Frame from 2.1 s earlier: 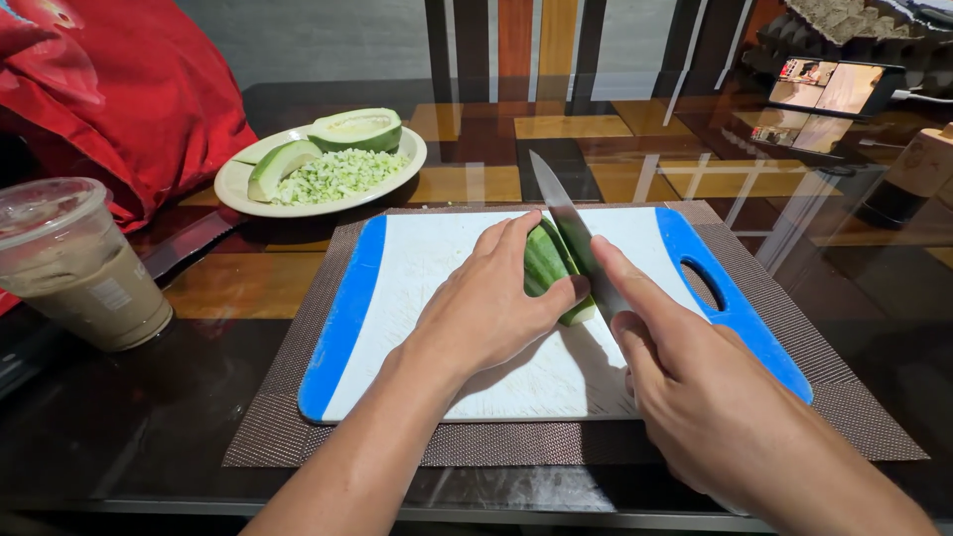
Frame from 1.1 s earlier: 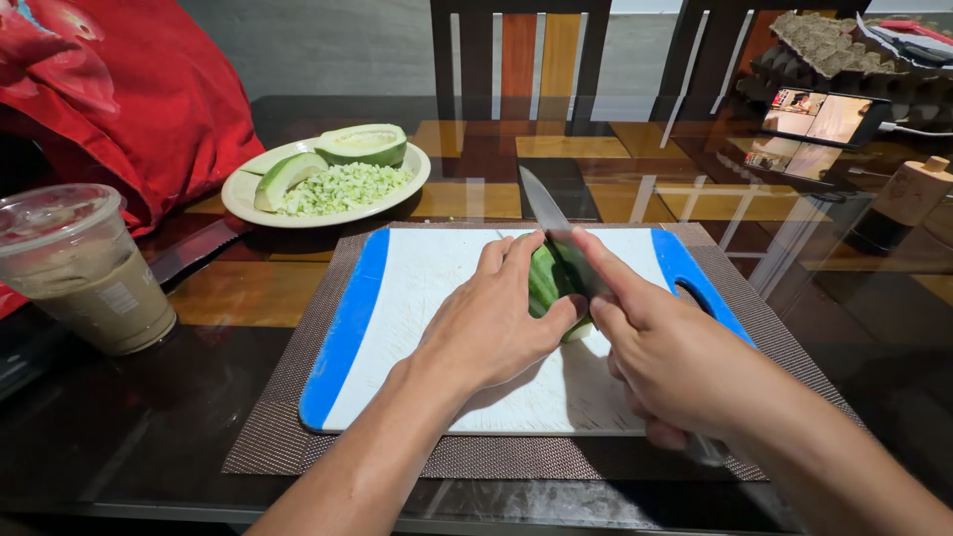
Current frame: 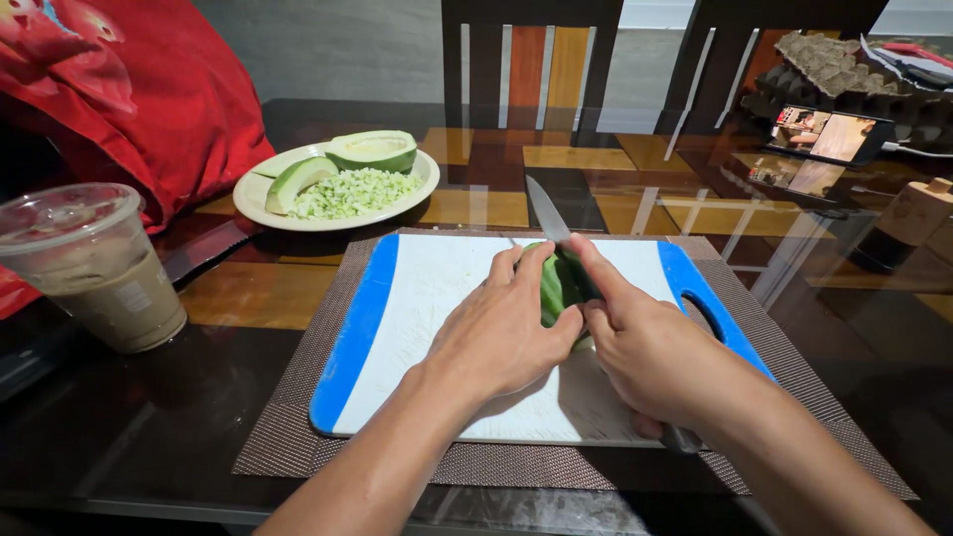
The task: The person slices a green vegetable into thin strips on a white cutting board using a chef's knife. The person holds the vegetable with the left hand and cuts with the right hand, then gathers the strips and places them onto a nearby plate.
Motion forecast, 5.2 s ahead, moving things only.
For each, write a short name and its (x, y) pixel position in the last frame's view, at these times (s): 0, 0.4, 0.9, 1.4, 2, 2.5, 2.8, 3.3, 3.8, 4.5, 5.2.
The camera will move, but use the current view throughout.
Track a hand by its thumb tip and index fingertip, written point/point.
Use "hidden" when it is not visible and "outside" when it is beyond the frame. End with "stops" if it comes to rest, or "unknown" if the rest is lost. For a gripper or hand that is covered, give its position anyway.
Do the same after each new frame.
chef's knife: (578, 271) (587, 283) (583, 277) (591, 295) (612, 313) (612, 315) (609, 314) (602, 313) (600, 303) (610, 306) (601, 309)
right hand: (582, 308)/(576, 240) (602, 329)/(581, 256) (595, 311)/(580, 251) (592, 322)/(576, 264) (643, 365)/(623, 299) (636, 356)/(623, 294) (623, 349)/(607, 284) (609, 348)/(603, 291) (600, 332)/(597, 273) stops

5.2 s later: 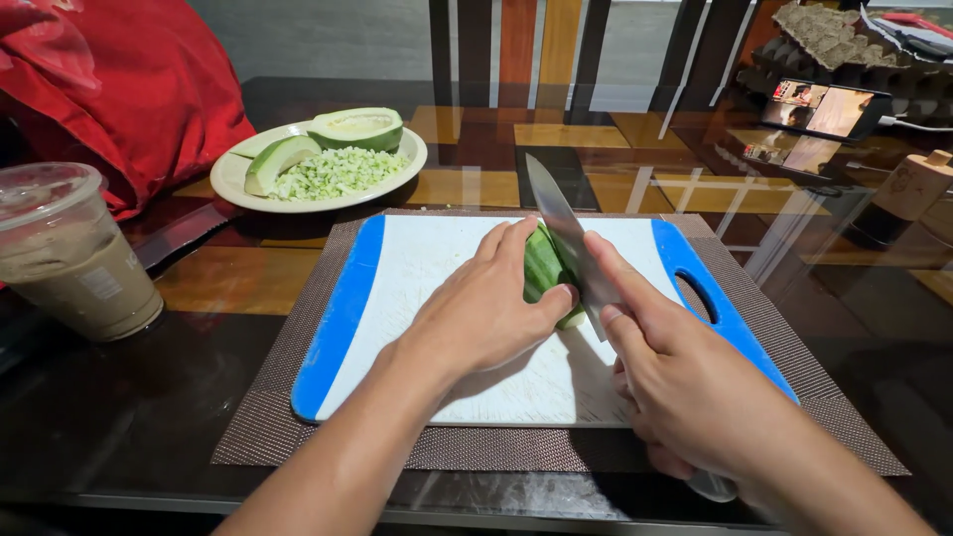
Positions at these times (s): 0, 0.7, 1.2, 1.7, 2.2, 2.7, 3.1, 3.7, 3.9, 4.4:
chef's knife: (593, 286) (588, 274) (581, 264) (586, 271) (587, 275) (569, 247) (578, 270) (557, 246) (556, 251) (561, 260)
right hand: (595, 314)/(594, 252) (585, 305)/(579, 242) (582, 287)/(576, 228) (584, 300)/(580, 236) (590, 295)/(581, 236) (573, 271)/(558, 220) (578, 296)/(565, 231) (558, 268)/(548, 219) (558, 274)/(551, 226) (560, 280)/(553, 235)

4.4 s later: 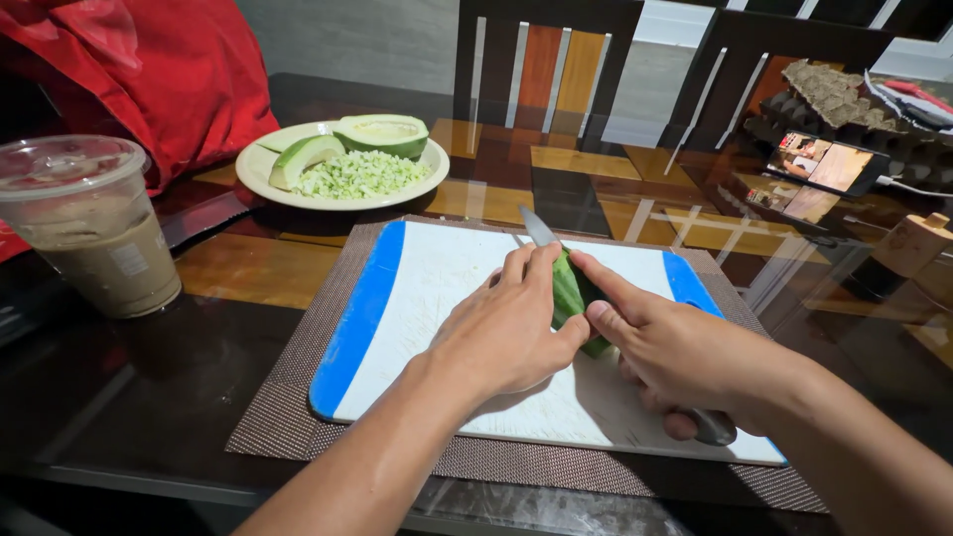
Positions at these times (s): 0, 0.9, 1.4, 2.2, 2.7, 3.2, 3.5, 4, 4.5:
chef's knife: (587, 289) (616, 327) (630, 336) (618, 325) (657, 368) (619, 335) (603, 297) (610, 295) (632, 293)
left hand: (585, 323)/(542, 243) (589, 319)/(538, 244) (593, 317)/(538, 241) (604, 324)/(556, 240) (596, 315)/(550, 237) stops
right hand: (586, 308)/(579, 263) (627, 394)/(592, 330) (646, 350)/(633, 311) (637, 357)/(622, 296) (683, 388)/(665, 343) (627, 342)/(617, 292) (609, 309)/(598, 265) (605, 318)/(600, 270) (644, 345)/(634, 274)

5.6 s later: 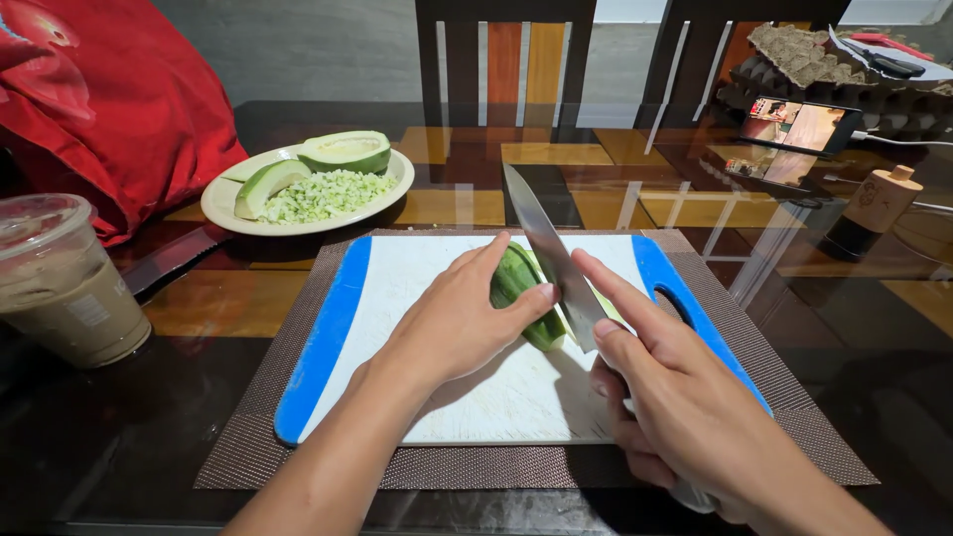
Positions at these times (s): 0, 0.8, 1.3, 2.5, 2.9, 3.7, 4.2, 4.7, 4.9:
chef's knife: (575, 295) (571, 269) (569, 270) (566, 283) (566, 282) (566, 283) (560, 278) (561, 268) (556, 262)
left hand: (548, 291)/(501, 235) (546, 278)/(501, 222) (544, 278)/(510, 227) stops
right hand: (601, 337)/(590, 283) (589, 295)/(573, 238) (587, 291)/(572, 236) (580, 299)/(569, 246) (579, 301)/(570, 248) (579, 308)/(570, 251) (567, 303)/(556, 244) (566, 285)/(558, 233) (561, 278)/(551, 228)

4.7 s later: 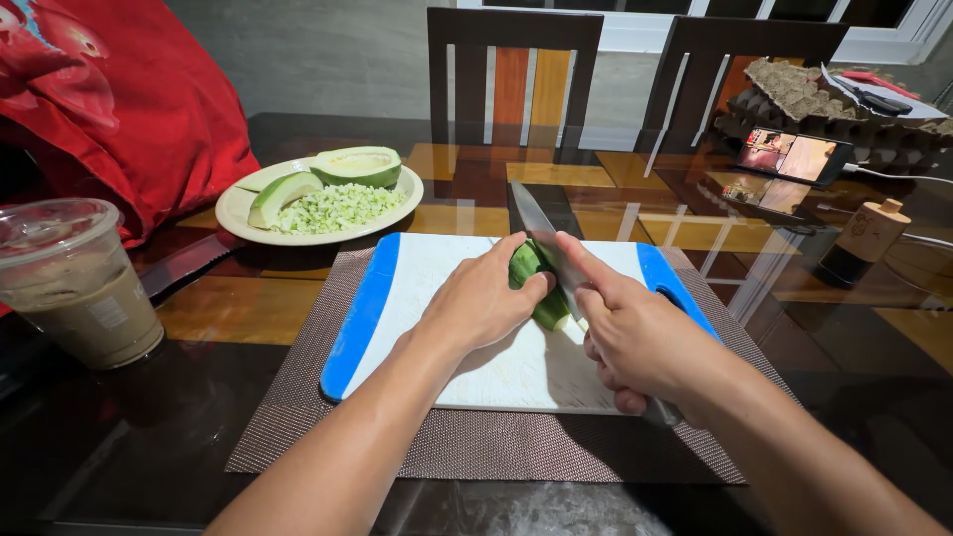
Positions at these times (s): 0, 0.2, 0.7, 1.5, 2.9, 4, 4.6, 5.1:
chef's knife: (566, 274) (562, 268) (547, 250) (542, 251) (584, 320) (601, 285) (592, 274) (598, 269)
green vegetable wedge: (533, 283) (533, 283) (528, 280) (527, 273) (532, 282) (527, 289) (533, 301) (506, 287)
left hand: (543, 280)/(518, 237) (544, 281)/(520, 238) (542, 280)/(520, 238) (537, 274)/(513, 234) (554, 275)/(510, 236) (546, 287)/(504, 247) (539, 286)/(507, 270) (503, 277)/(510, 241)
right hand: (572, 290)/(563, 241) (566, 283)/(557, 236) (551, 263)/(542, 225) (549, 260)/(534, 230) (577, 326)/(568, 285) (602, 300)/(600, 262) (589, 290)/(592, 256) (596, 287)/(601, 252)

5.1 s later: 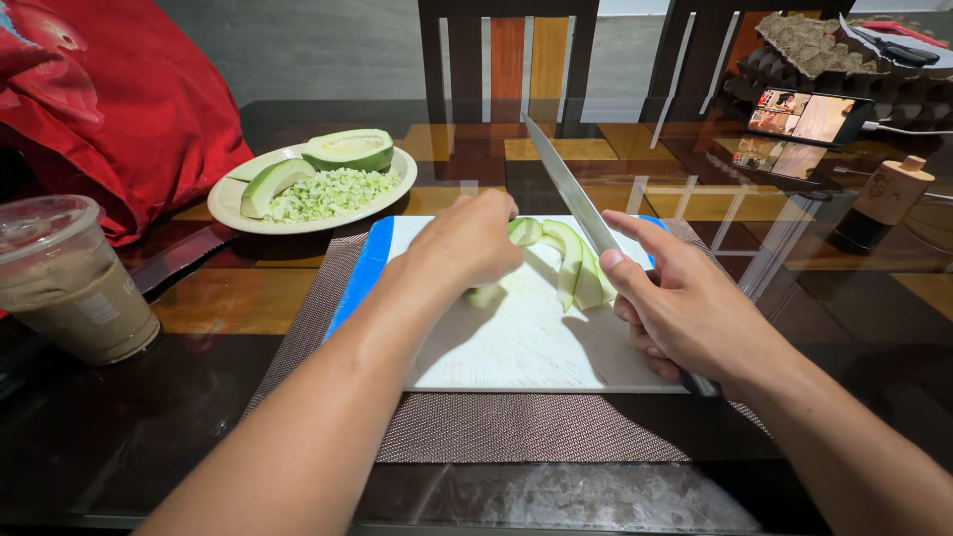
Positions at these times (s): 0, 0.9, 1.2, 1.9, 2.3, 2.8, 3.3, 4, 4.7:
chef's knife: (602, 238) (631, 229) (648, 233) (654, 234) (651, 230) (646, 231) (647, 228) (645, 230) (618, 240)
green vegetable wedge: (503, 261) (428, 218) (420, 215) stops
bunch of thin green vegetable slices: (579, 266) (579, 266) (579, 266) (589, 295) (517, 276) (443, 256) (389, 272) stops
single thin green vegetable slice: hidden hidden hidden hidden hidden hidden hidden (382, 262) (532, 277)
left hand: (503, 252)/(510, 215) (402, 219)/(432, 187) (534, 240)/(554, 218) (610, 263)/(599, 249) (546, 261)/(564, 228) (424, 277)/(448, 221) (401, 262)/(390, 230) (365, 279)/(355, 283) (511, 280)/(509, 268)
right hand: (600, 257)/(605, 221) (637, 253)/(623, 225) (651, 252)/(628, 243) (655, 248)/(629, 240) (656, 246)/(632, 252) (651, 246)/(626, 247) (651, 244)/(631, 252) (650, 247)/(628, 247) (630, 255)/(617, 217)

